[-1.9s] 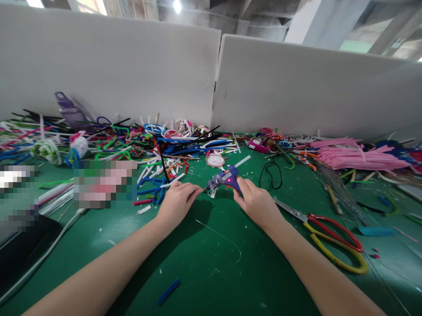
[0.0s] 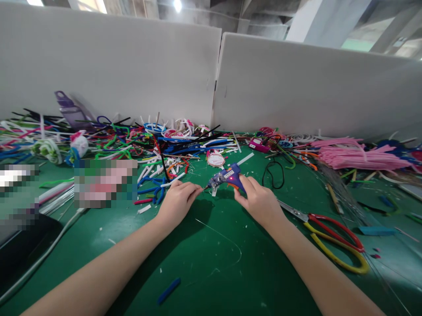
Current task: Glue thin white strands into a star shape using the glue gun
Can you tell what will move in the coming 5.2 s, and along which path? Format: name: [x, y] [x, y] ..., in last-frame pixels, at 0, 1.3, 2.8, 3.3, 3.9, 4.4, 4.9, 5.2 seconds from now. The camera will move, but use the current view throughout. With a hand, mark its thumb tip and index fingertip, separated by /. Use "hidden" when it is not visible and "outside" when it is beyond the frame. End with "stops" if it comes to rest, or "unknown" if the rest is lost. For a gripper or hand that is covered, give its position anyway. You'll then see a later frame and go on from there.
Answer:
blue hot glue gun: [230, 175] [229, 176] [229, 176] [233, 173] [235, 172] [247, 165] [257, 164] [260, 170]
right hand: [237, 190]/[239, 176] [235, 192]/[237, 178] [238, 193]/[237, 178] [236, 189]/[242, 173] [232, 190]/[245, 174] [238, 182]/[253, 170] [255, 180]/[264, 168] [267, 179]/[268, 171]

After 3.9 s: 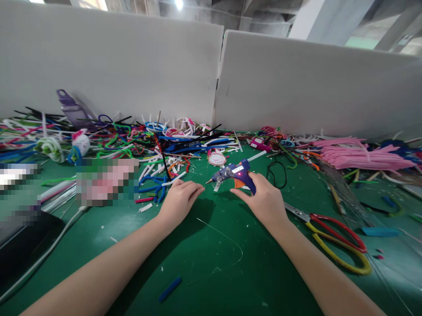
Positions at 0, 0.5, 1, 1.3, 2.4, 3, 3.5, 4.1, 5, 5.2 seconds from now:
blue hot glue gun: [237, 171] [250, 164] [260, 163] [262, 170] [260, 164] [266, 167] stops
thin white strand: [218, 231] [218, 231] [218, 231] [218, 231] [218, 231] [219, 230] [225, 211] [231, 197] [221, 166] [207, 172]
right hand: [234, 190]/[246, 173] [240, 182]/[255, 170] [257, 179]/[266, 167] [269, 179]/[270, 171] [252, 173]/[252, 168] [240, 237]/[233, 242] [235, 221]/[234, 223] [244, 198]/[240, 195] [226, 167]/[223, 165] [215, 174]/[212, 173]

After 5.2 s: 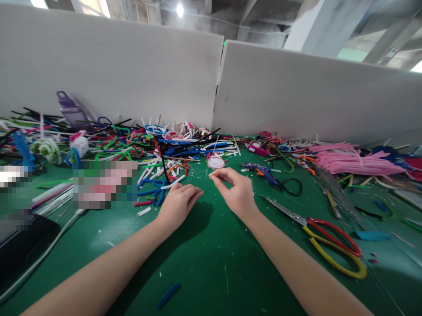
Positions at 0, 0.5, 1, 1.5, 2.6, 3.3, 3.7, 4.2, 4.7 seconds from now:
thin white strand: [208, 176] [207, 188] [207, 189] stops
right hand: [215, 178]/[212, 177] [213, 189]/[211, 188] [214, 191]/[210, 190] [214, 191]/[210, 191] [216, 189]/[212, 190] [213, 190]/[210, 194] stops

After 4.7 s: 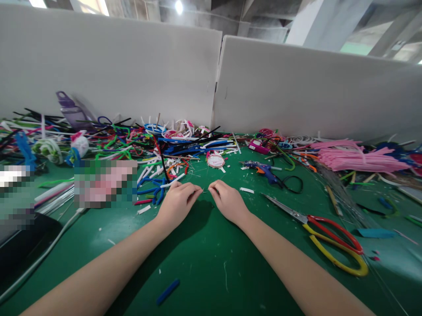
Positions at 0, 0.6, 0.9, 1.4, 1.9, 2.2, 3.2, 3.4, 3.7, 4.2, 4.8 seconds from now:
left hand: [201, 192]/[201, 194] [201, 192]/[201, 194] [200, 192]/[200, 194] [200, 191]/[201, 189] [200, 190]/[199, 188] [200, 190]/[198, 190] [199, 189]/[200, 187] [199, 189]/[200, 186] [199, 189]/[199, 185] [200, 192]/[198, 186] [200, 193]/[197, 190]

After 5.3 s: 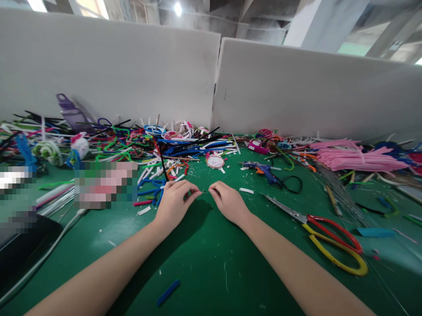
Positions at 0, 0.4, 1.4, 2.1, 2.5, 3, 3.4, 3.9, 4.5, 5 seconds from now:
left hand: [200, 192]/[198, 193] [200, 192]/[200, 190] [200, 191]/[202, 181] [199, 194]/[195, 189] [199, 194]/[196, 191] stops

